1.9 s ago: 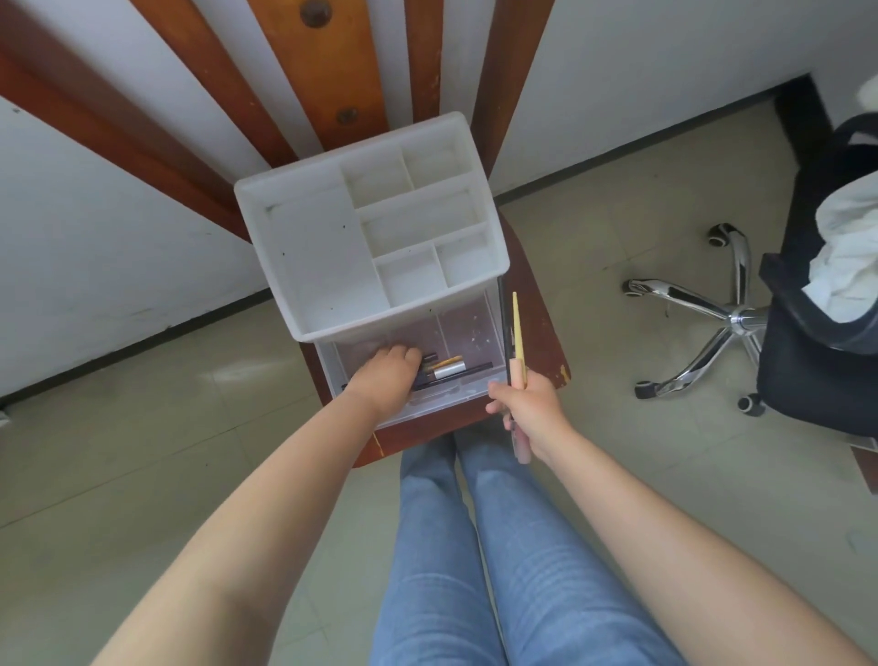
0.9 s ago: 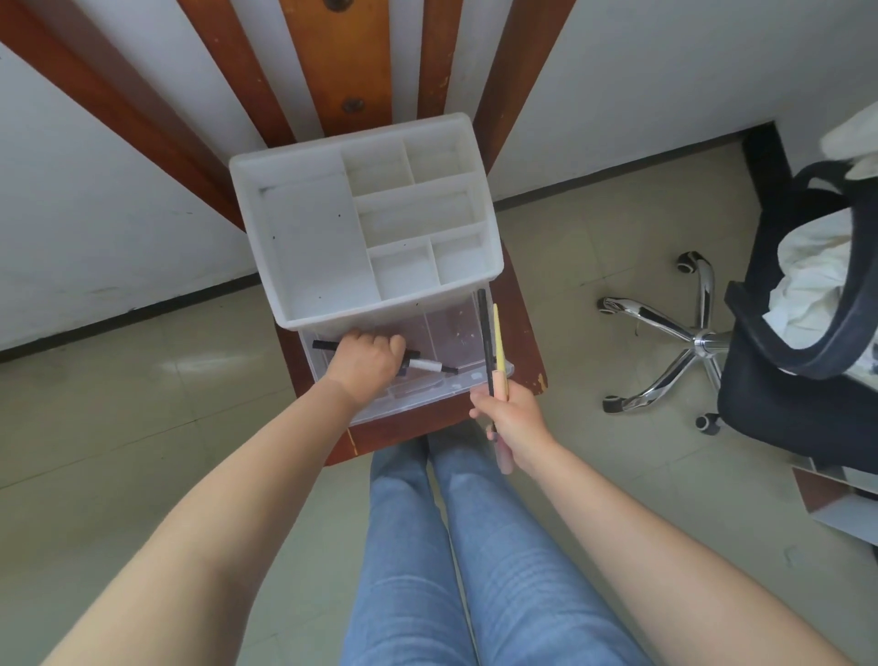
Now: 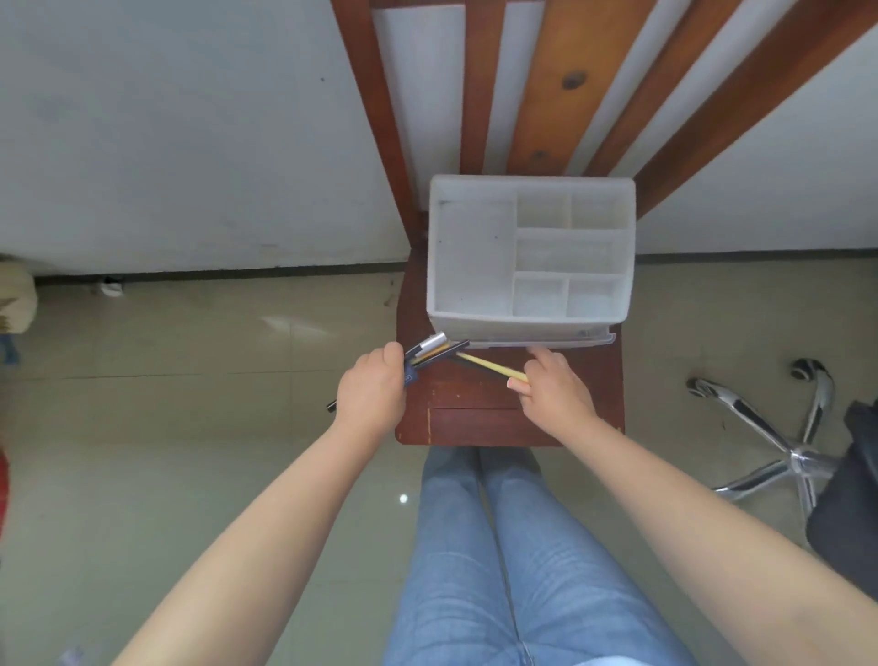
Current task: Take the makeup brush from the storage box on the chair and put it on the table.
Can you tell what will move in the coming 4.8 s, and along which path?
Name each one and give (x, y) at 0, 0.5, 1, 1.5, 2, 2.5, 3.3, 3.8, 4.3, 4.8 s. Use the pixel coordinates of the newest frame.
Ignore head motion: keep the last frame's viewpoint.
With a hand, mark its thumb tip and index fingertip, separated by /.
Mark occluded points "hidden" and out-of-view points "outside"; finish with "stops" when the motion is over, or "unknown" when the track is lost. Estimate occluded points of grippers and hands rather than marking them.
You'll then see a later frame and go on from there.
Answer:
bunch of thin yellow brush, black pencil and pink tube: (519, 376) (521, 373) (643, 478) outside outside hidden hidden hidden outside outside
bunch of dark makeup pencils and tubes: (412, 363) (398, 371) (536, 404) outside outside hidden hidden hidden outside outside
left hand: (391, 372)/(388, 357) (380, 391)/(377, 374) (511, 393)/(520, 379) outside outside unknown
right hand: (514, 380)/(526, 374) (528, 382)/(531, 371) (650, 484)/(661, 486) outside outside unknown

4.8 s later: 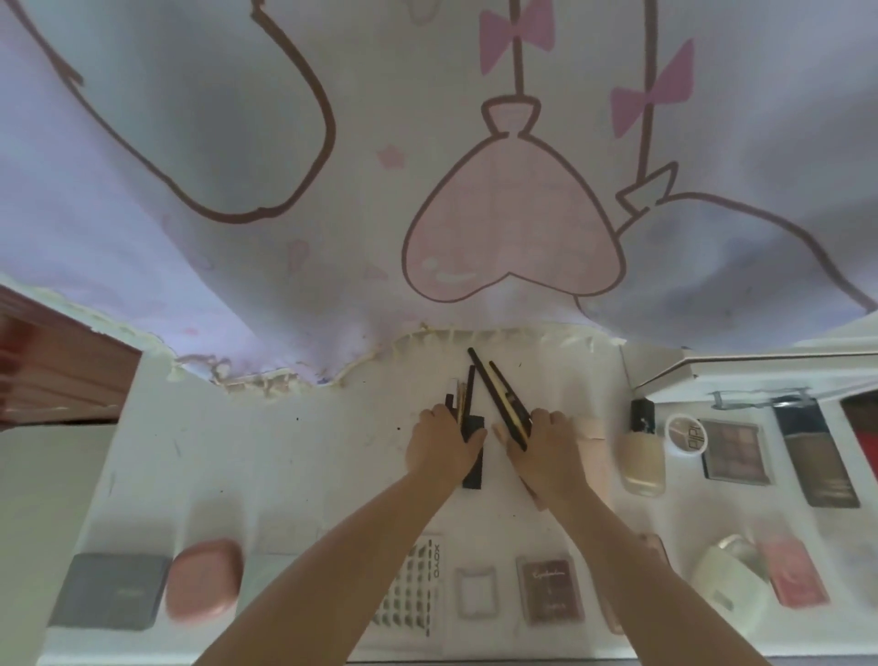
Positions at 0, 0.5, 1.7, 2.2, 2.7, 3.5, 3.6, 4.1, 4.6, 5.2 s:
bunch of dark makeup pencils and tubes: (466, 426) (449, 456) hidden hidden hidden hidden hidden hidden hidden hidden
left hand: (481, 425)/(442, 416) (391, 474)/(379, 452) unknown
right hand: (501, 423)/(528, 424) (459, 453)/(466, 425) unknown

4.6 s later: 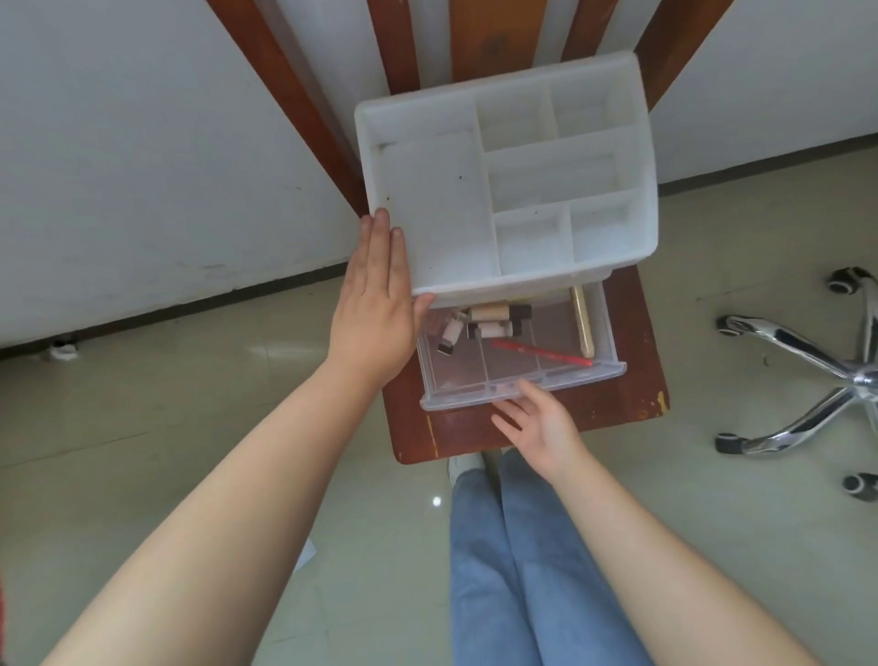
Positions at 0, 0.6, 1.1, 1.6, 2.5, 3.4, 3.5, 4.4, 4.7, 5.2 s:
clear plastic drawer: (517, 350) (511, 353) (509, 352) (516, 351) (510, 348) (510, 348) (510, 348) (510, 348) (510, 348) (506, 335)
bunch of fluffy makeup brush and cream tubes: (494, 314) (494, 314) (487, 350) (513, 353) (655, 392) (662, 388) (663, 390) (659, 391) (651, 418) (534, 419)
bunch of red pencil, gold tube and small tubes: (514, 343) (514, 343) (514, 343) (514, 343) (514, 358) (554, 323) (558, 323) (552, 331) (532, 343) (399, 394)
left hand: (422, 286)/(384, 226) (442, 410)/(430, 386) (432, 402)/(421, 390) (422, 389)/(411, 372) (482, 369)/(503, 316) (547, 337)/(527, 319) (542, 336)/(531, 320) (530, 336)/(543, 315) (517, 354)/(520, 332) (392, 409)/(395, 367)
right hand: (511, 385)/(513, 386) (515, 368)/(497, 336) (499, 344)/(475, 321) (493, 360)/(492, 343) (608, 384)/(615, 351) (605, 379)/(617, 352) (606, 383)/(616, 355) (603, 381)/(622, 359) (597, 405)/(605, 385) (523, 412)/(516, 391)

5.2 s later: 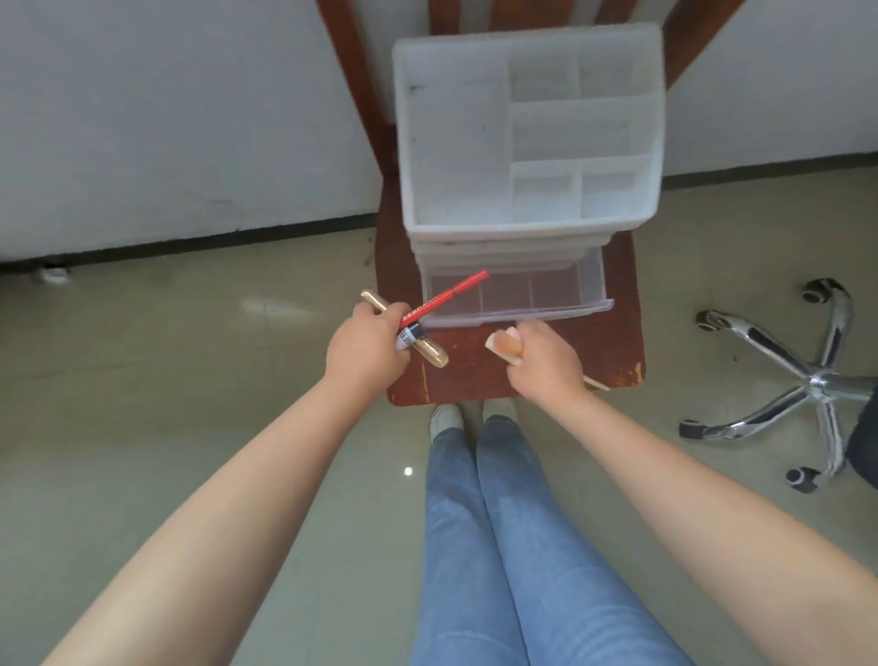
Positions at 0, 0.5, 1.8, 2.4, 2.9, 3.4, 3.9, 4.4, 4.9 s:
clear plastic drawer: (510, 291) (511, 269) hidden hidden hidden hidden hidden hidden hidden
bunch of fluffy makeup brush and cream tubes: (532, 357) (537, 313) outside hidden hidden hidden outside outside outside
bunch of red pencil, gold tube and small tubes: (409, 328) (383, 336) outside hidden hidden hidden outside outside outside
left hand: (400, 343)/(405, 306) (373, 349)/(370, 325) outside unknown
right hand: (517, 362)/(513, 343) (521, 315)/(506, 294) outside unknown

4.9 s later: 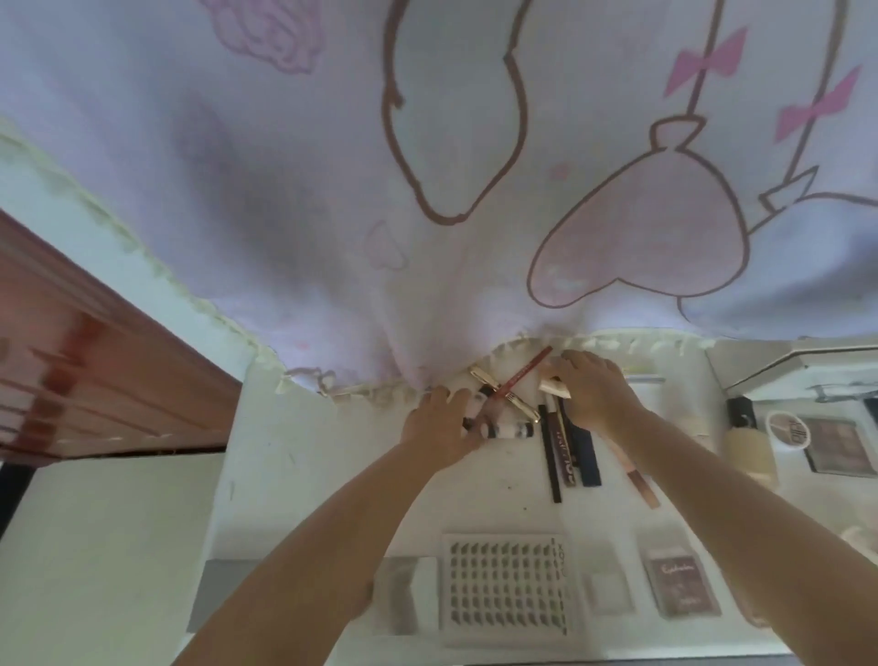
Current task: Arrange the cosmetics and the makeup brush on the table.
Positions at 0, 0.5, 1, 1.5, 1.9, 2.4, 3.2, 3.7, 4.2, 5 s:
bunch of fluffy makeup brush and cream tubes: (587, 383) (568, 388) stops
rectangular mirrored powder compact: (226, 590) (247, 604) (234, 600) (224, 614) (188, 632) (14, 595) outside (175, 648) (186, 635) (187, 639)
round pink compact: (359, 597) (320, 596) (328, 592) stops
left hand: (476, 429)/(464, 390) (245, 612)/(249, 537) (213, 625)/(214, 554) (216, 642)/(217, 572) (186, 661)/(206, 577) (70, 541)/(99, 486) (136, 664)/(168, 548) (204, 643)/(210, 544) (206, 630)/(221, 579) outside/(274, 649)
right hand: (568, 399)/(543, 361) (329, 602)/(329, 595) (258, 624)/(264, 568) (254, 639)/(268, 578) (223, 649)/(239, 587) (103, 585)/(109, 570) (167, 648)/(194, 580) (217, 618)/(250, 595) (250, 526)/(270, 510) (387, 621)/(395, 596)

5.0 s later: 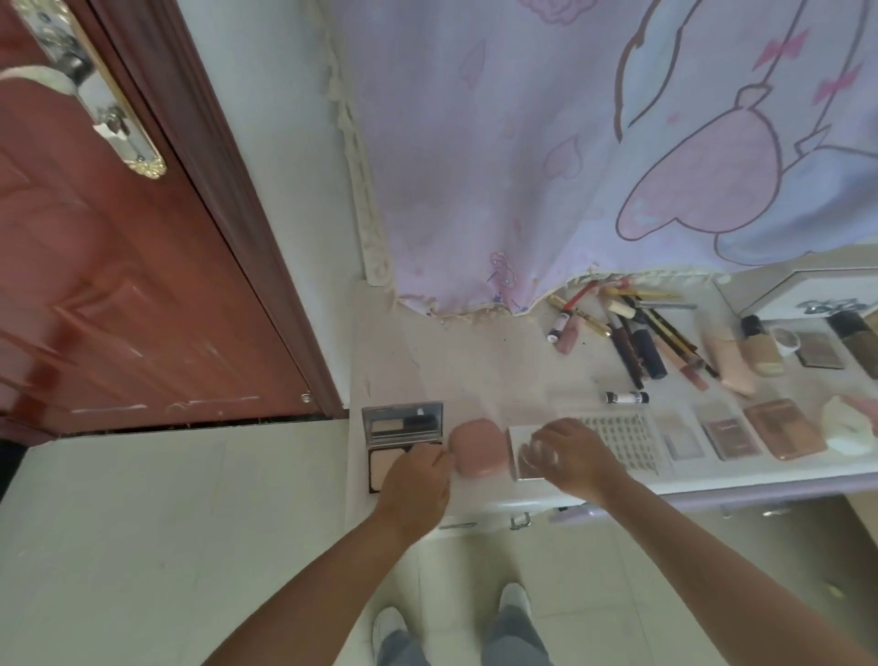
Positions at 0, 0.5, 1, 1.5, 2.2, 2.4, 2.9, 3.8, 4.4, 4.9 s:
round pink compact: (479, 448) (486, 437) (598, 228) (681, 14) outside outside (670, 34) (494, 436) (483, 454) (482, 455)
left hand: (443, 507)/(449, 485) (451, 442)/(443, 433) (555, 220)/(570, 203) (663, 34)/outside outside outside (650, 76)/(681, 12) (490, 477)/(476, 437) (463, 484)/(455, 464) (467, 479)/(456, 455)
right hand: (531, 464)/(533, 448) (497, 463)/(472, 413) (606, 263)/(593, 191) (710, 38)/outside outside (709, 32)/outside (670, 82)/(651, 24) (496, 367)/(518, 396) (484, 389)/(503, 416) (548, 495)/(521, 436)

